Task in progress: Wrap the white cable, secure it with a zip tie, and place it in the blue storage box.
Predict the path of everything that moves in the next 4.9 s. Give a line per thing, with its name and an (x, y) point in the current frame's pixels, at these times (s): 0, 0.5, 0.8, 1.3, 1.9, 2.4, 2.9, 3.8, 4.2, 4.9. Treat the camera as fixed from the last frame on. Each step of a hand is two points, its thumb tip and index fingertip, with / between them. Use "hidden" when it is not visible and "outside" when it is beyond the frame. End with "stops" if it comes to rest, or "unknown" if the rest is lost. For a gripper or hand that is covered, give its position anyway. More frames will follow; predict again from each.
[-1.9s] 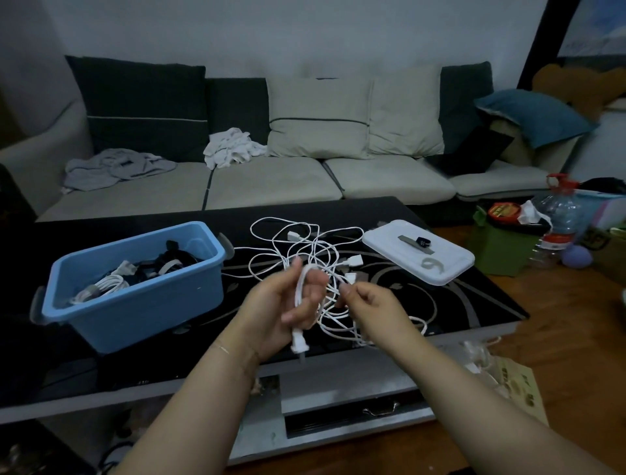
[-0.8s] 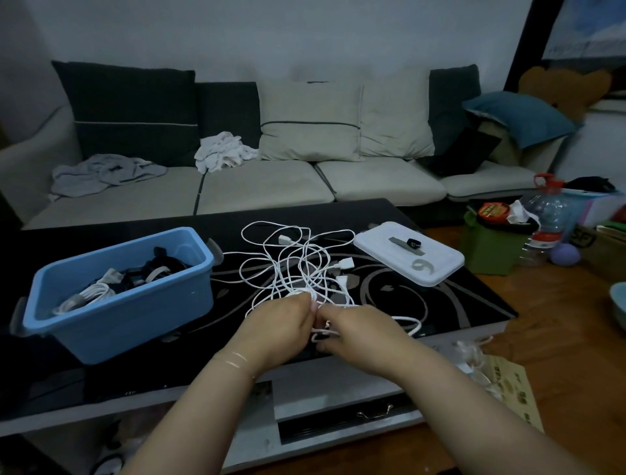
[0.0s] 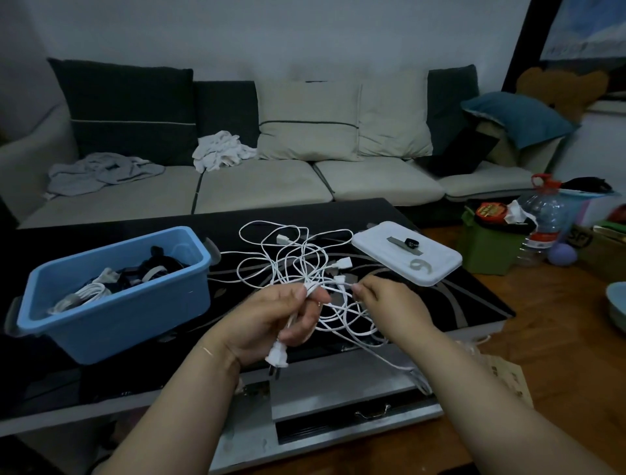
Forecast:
white power cable with plug: (315, 304) (313, 300) (317, 300) (296, 298) (309, 295) (323, 314) (317, 312) (293, 299) (297, 303) (291, 302)
left hand: (314, 293)/(334, 302) (318, 293)/(337, 306) (329, 290)/(347, 310) (304, 272)/(318, 262) (317, 285)/(318, 292) (337, 320)/(339, 337) (320, 278)/(342, 294) (205, 280)/(218, 266) (274, 262)/(291, 275) (292, 264)/(314, 263)
right hand: (353, 282)/(358, 299) (330, 279)/(322, 283) (327, 276)/(326, 294) (304, 307)/(302, 325) (304, 318)/(308, 314) (326, 307)/(331, 301) (327, 291)/(331, 297) (386, 258)/(365, 257) (366, 267)/(350, 249) (300, 313)/(300, 312)

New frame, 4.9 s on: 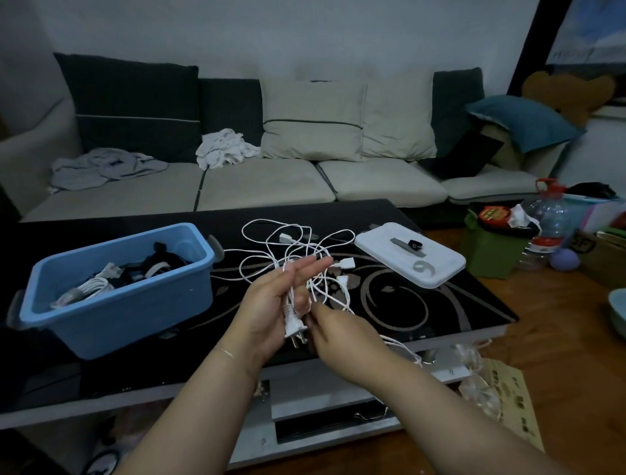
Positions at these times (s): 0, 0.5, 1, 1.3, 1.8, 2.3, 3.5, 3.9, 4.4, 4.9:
white power cable with plug: (295, 302) (302, 289) (318, 313) (327, 307) (304, 299) (294, 295) (314, 305) (311, 306) (291, 293) (286, 293)
left hand: (297, 263)/(319, 263) (300, 270)/(309, 260) (341, 320)/(314, 325) (332, 302)/(333, 324) (298, 265)/(332, 274) (292, 260)/(306, 259) (327, 315)/(313, 319) (319, 308)/(321, 330) (280, 253)/(308, 257) (289, 264)/(300, 261)
right hand: (304, 313)/(304, 311) (306, 324)/(307, 329) (331, 321)/(322, 313) (336, 293)/(333, 285) (316, 295)/(308, 290) (303, 322)/(299, 316) (316, 300)/(324, 296) (321, 297)/(336, 307) (320, 310)/(323, 310) (298, 334)/(315, 339)

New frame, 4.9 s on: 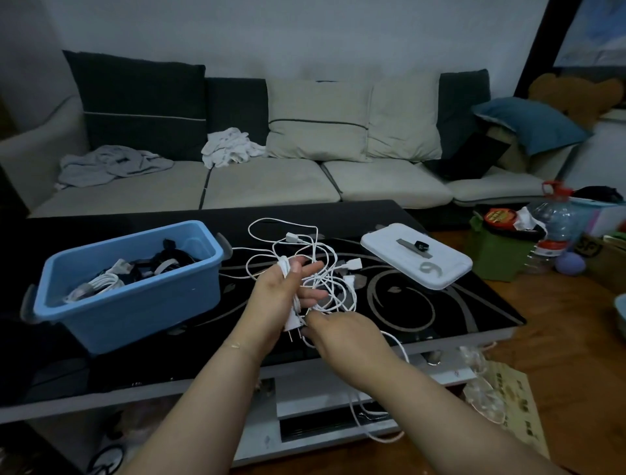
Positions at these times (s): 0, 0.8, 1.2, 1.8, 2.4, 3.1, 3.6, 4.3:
white power cable with plug: (295, 292) (327, 303) (318, 302) (298, 290) (325, 297) (324, 301) (320, 311) (317, 311)
left hand: (298, 262)/(309, 260) (345, 294)/(350, 319) (320, 270)/(345, 272) (301, 264)/(303, 254) (362, 316)/(333, 301) (344, 295)/(342, 314) (329, 270)/(339, 295) (322, 266)/(327, 297)
right hand: (307, 332)/(323, 338) (338, 281)/(343, 294) (329, 291)/(320, 295) (311, 324)/(307, 318) (320, 308)/(328, 327) (332, 286)/(331, 290) (331, 279)/(313, 291) (334, 277)/(324, 303)

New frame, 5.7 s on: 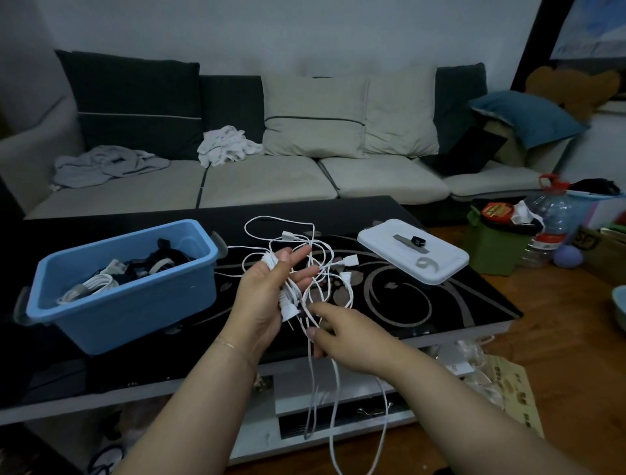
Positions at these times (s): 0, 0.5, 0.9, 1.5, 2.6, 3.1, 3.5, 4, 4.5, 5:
white power cable with plug: (291, 292) (305, 286) (324, 300) (319, 302) (288, 286) (314, 294) (319, 303) (319, 307) (292, 292) (292, 285)
left hand: (290, 252)/(300, 248) (318, 282)/(316, 266) (336, 286)/(322, 316) (325, 279)/(345, 301) (293, 260)/(291, 246) (341, 301)/(307, 308) (333, 305)/(324, 321) (323, 273)/(343, 300) (284, 255)/(307, 250) (303, 258)/(309, 252)
right hand: (304, 328)/(295, 314) (312, 330)/(311, 330) (326, 297)/(338, 289) (334, 275)/(341, 295) (306, 325)/(312, 328) (323, 309)/(333, 304) (332, 294)/(348, 305) (334, 279)/(335, 292) (321, 318)/(319, 316) (305, 318)/(307, 317)

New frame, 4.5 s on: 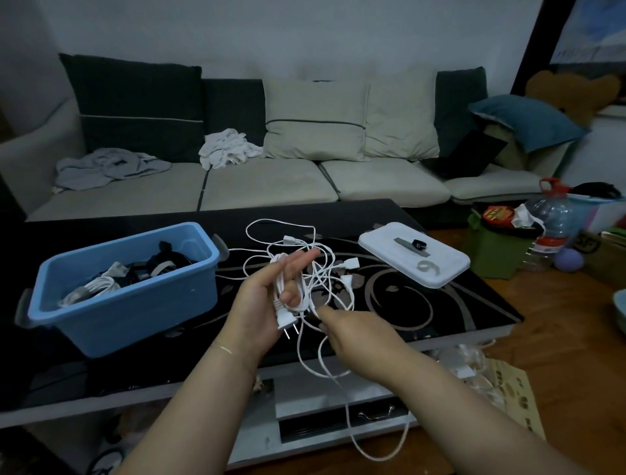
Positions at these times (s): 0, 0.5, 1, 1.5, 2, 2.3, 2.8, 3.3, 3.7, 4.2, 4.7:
white power cable with plug: (293, 296) (294, 289) (311, 285) (315, 306) (330, 307) (318, 306) (292, 288) (295, 281) (316, 287) (328, 305) (320, 306)
left hand: (286, 258)/(309, 254) (304, 262)/(311, 255) (329, 285)/(311, 293) (331, 316)/(304, 319) (335, 282)/(335, 312) (304, 260)/(341, 281) (303, 271)/(308, 256) (309, 272)/(306, 255) (344, 299)/(312, 305) (347, 305)/(325, 322) (315, 266)/(346, 283)
right hand: (322, 321)/(320, 319) (306, 321)/(308, 320) (314, 332)/(315, 336) (339, 304)/(348, 310) (337, 282)/(339, 294) (334, 287)/(324, 285) (332, 319)/(322, 314) (309, 320)/(310, 311) (325, 330)/(328, 341) (335, 286)/(348, 302) (340, 281)/(352, 300)

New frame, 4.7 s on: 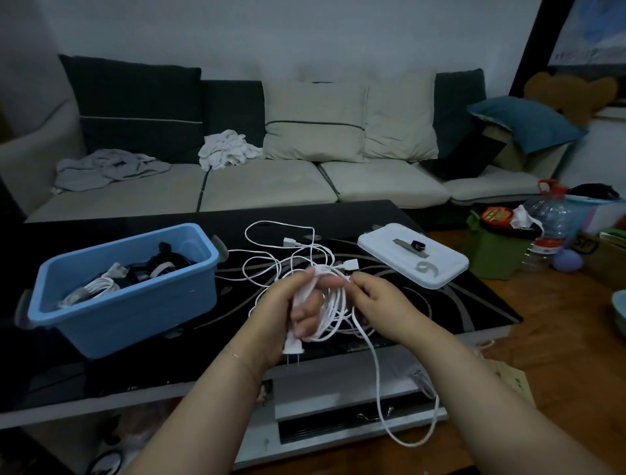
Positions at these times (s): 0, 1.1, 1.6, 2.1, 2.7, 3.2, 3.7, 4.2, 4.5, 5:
white power cable with plug: (319, 307) (291, 273) (304, 278) (319, 306) (312, 301) (316, 305) (332, 308) (327, 314) (296, 286) (289, 279)
left hand: (314, 267)/(345, 284) (309, 264)/(307, 268) (325, 282)/(306, 290) (346, 343)/(320, 316) (327, 310)/(302, 310) (335, 323)/(313, 314) (344, 300)/(343, 331) (324, 270)/(348, 308) (274, 245)/(306, 250) (300, 257)/(308, 254)
right hand: (339, 282)/(351, 301) (298, 329)/(300, 325) (319, 329)/(333, 334) (332, 324)/(334, 319) (362, 285)/(361, 281) (319, 306)/(328, 318) (334, 293)/(333, 302) (341, 271)/(335, 296) (323, 312)/(318, 307) (310, 324)/(308, 315)

